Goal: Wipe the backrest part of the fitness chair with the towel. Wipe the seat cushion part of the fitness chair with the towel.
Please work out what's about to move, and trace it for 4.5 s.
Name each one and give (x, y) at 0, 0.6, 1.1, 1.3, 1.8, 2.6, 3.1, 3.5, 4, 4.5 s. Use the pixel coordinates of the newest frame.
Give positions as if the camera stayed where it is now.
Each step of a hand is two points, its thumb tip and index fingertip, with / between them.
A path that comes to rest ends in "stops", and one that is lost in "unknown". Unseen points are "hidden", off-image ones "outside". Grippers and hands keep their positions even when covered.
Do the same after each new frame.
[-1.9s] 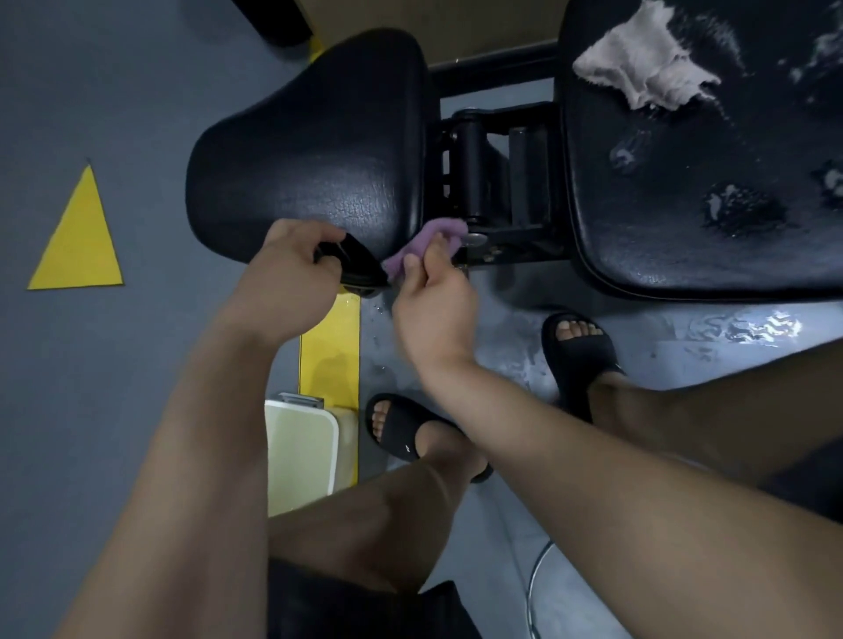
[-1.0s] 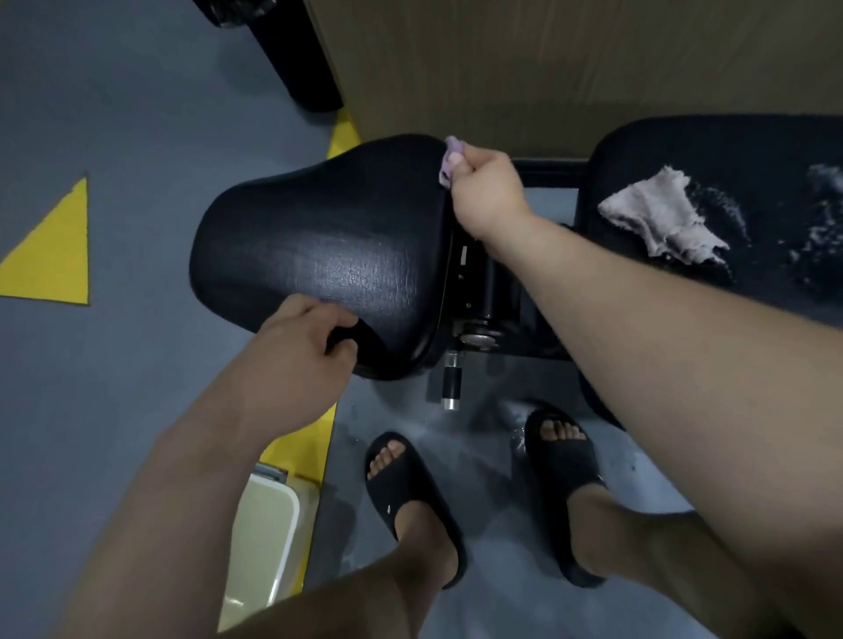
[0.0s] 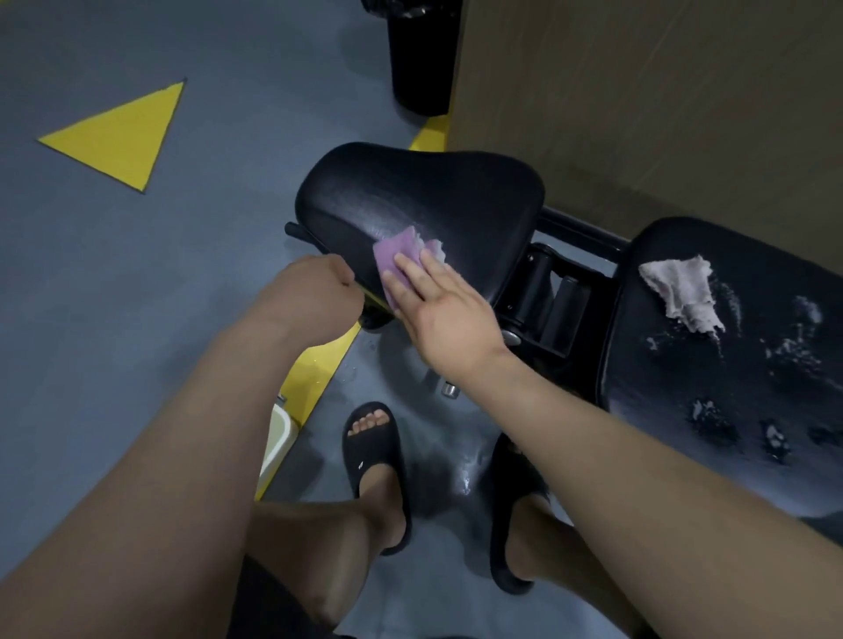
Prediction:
purple and grey ragged towel: (406, 258) (485, 255) stops
small white towel: (684, 292) (684, 292) (676, 281) (686, 287) (745, 328) (739, 330) (661, 346) (662, 319) (653, 321) (621, 378)
left hand: (343, 280)/(348, 284) (532, 277)/(532, 268) (670, 299)/(649, 290) (688, 287)/(661, 280) (767, 319)/(774, 291) (700, 297)/(710, 298) (630, 373)/(631, 308) (607, 384)/(627, 308) (604, 383)/(623, 302) (607, 384)/(625, 301)
right hand: (404, 305)/(391, 265) (611, 350)/(597, 318) (698, 291)/(709, 276) (719, 291)/(713, 290) (804, 339)/(813, 348) (766, 332)/(764, 305) (681, 349)/(689, 358) (688, 328)/(675, 300) (683, 327)/(665, 314) (660, 384)/(628, 370)

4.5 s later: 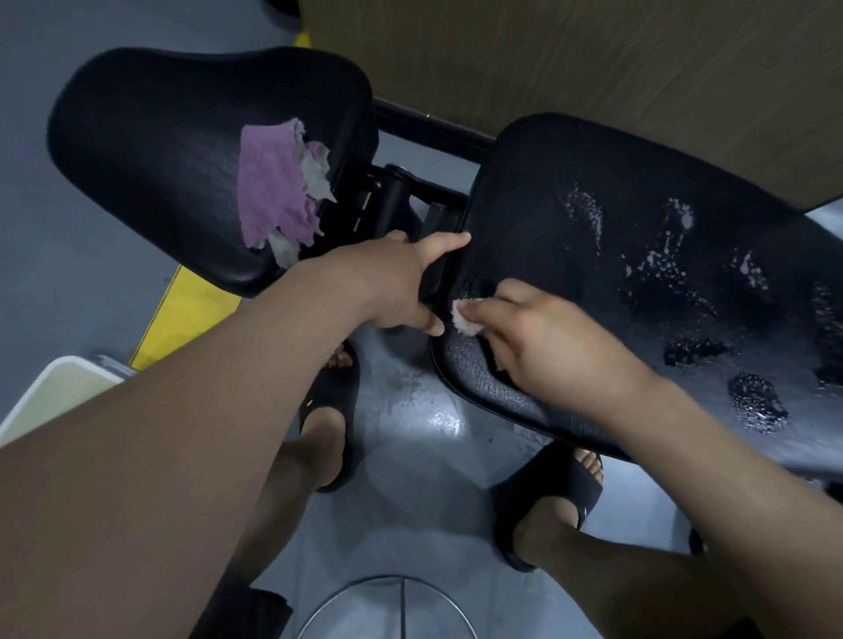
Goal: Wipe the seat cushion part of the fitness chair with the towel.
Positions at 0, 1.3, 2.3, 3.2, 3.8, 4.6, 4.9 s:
small white towel: (465, 318) (468, 360) (443, 340) (462, 282) (476, 195) (481, 178) (469, 200)
left hand: (441, 328)/(465, 226) (431, 349)/(443, 279) (397, 317)/(447, 271) (467, 335)/(441, 289) (466, 332)/(440, 279) (454, 324)/(447, 247) (457, 326)/(450, 248)
right hand: (485, 324)/(459, 310) (498, 364)/(475, 350) (480, 349)/(449, 329) (496, 301)/(462, 271) (508, 210)/(473, 183) (516, 194)/(478, 163) (511, 219)/(470, 187)

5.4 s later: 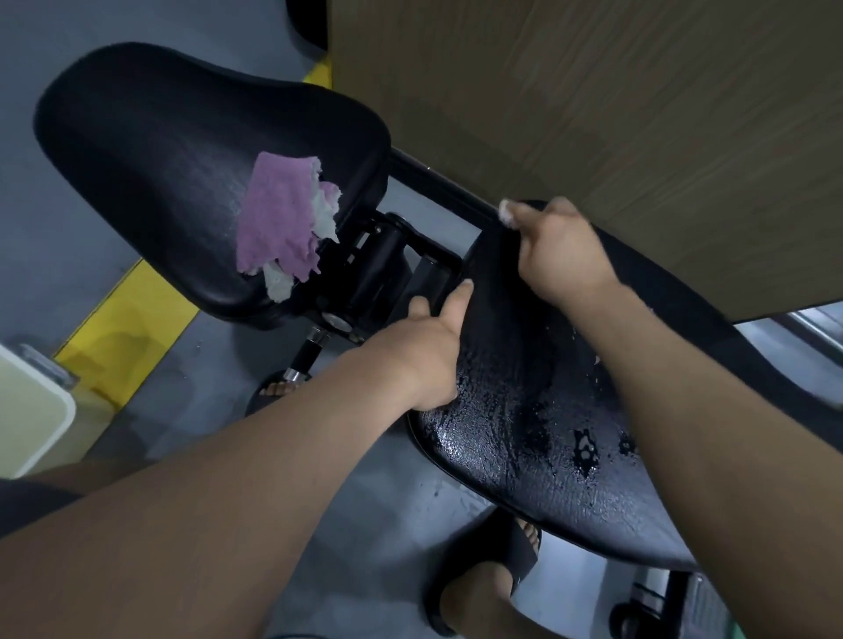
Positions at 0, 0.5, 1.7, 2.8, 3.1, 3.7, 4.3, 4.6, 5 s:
small white towel: (507, 212) (529, 202) (561, 222) (585, 241) (536, 308) (550, 246) (537, 249) (568, 223) (606, 247)
left hand: (436, 381)/(460, 276) (435, 379)/(473, 272) (439, 380)/(484, 273) (442, 373)/(507, 283) (443, 375)/(506, 282) (444, 376)/(499, 278) (449, 368)/(501, 273) (446, 374)/(501, 275) (446, 379)/(502, 275)
right hand: (532, 231)/(506, 198) (557, 234)/(533, 195) (577, 256)/(566, 214) (596, 271)/(580, 236) (558, 348)/(536, 299) (565, 282)/(555, 230) (549, 296)/(538, 247) (573, 259)/(570, 214) (603, 283)/(604, 248)

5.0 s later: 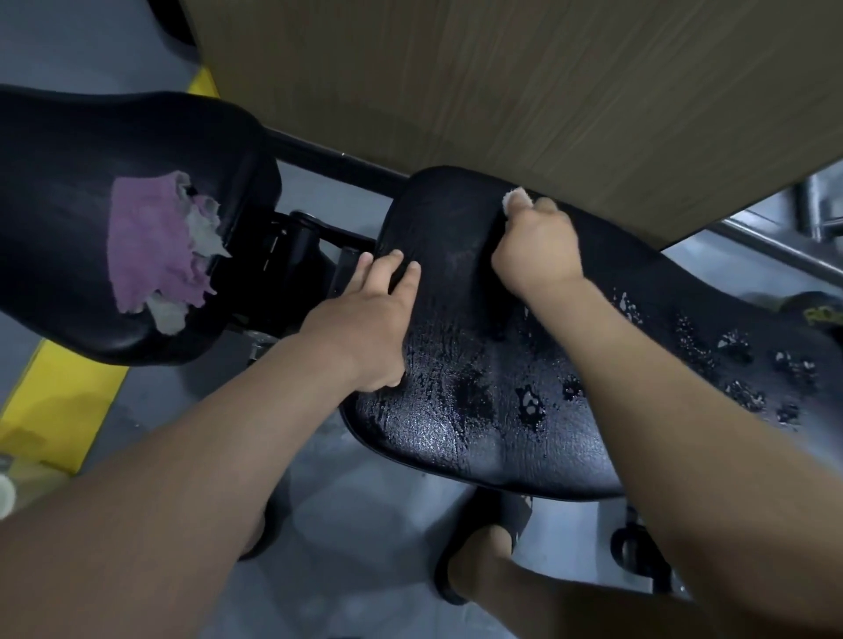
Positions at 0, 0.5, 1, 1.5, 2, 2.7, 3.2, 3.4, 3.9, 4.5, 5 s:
small white towel: (515, 200) (466, 218) (437, 318) (496, 289) (491, 229) (431, 359) (439, 403) (443, 393) (474, 431) (481, 448) (491, 461)
left hand: (379, 370)/(411, 252) (379, 365)/(413, 251) (392, 375)/(409, 256) (391, 374)/(410, 259) (393, 376)/(407, 260) (396, 374)/(398, 259) (383, 392)/(405, 281) (390, 402)/(410, 290) (448, 360)/(421, 299) (445, 352)/(423, 319) (442, 355)/(425, 316)
right hand: (520, 237)/(515, 201) (480, 258)/(466, 218) (474, 359)/(443, 309) (518, 330)/(500, 281) (499, 264)/(491, 215) (473, 391)/(434, 347) (482, 450)/(448, 393) (464, 454)/(448, 390) (490, 494)/(485, 423) (489, 514)/(489, 443) (502, 527)/(499, 450)

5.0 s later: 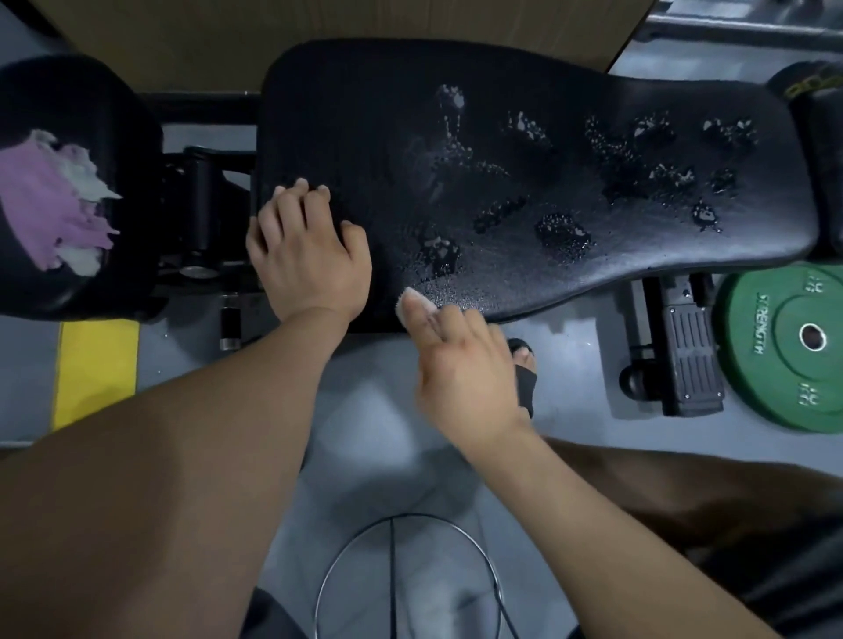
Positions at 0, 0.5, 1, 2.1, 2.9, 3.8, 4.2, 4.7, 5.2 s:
small white towel: (414, 304) (480, 245) (456, 234) (441, 199) (420, 217) (403, 114) (376, 167) (361, 185) (398, 177)
right hand: (438, 356)/(421, 294) (502, 286)/(490, 240) (471, 278)/(461, 238) (473, 229)/(446, 194) (458, 241)/(423, 211) (429, 138)/(401, 97) (414, 188)/(376, 154) (399, 202)/(361, 174) (436, 201)/(402, 166)

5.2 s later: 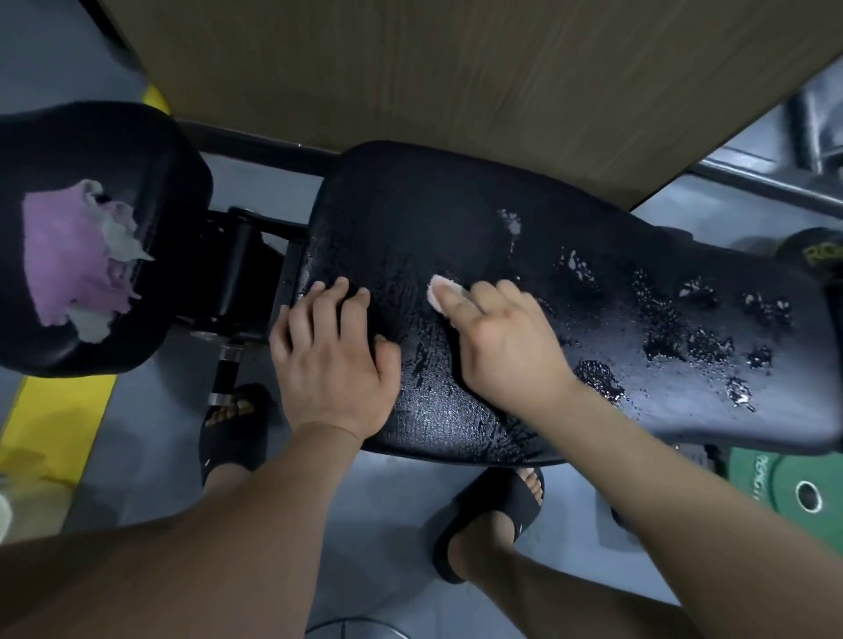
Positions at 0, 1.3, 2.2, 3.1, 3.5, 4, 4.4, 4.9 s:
small white towel: (443, 292) (455, 241) (486, 194) (481, 165) (411, 172) (418, 206) (406, 192) (529, 184)
right hand: (477, 327)/(449, 282) (483, 276)/(466, 233) (501, 233)/(488, 191) (499, 201)/(483, 156) (430, 208)/(415, 158) (441, 250)/(423, 201) (426, 234)/(412, 181) (538, 213)/(536, 171)

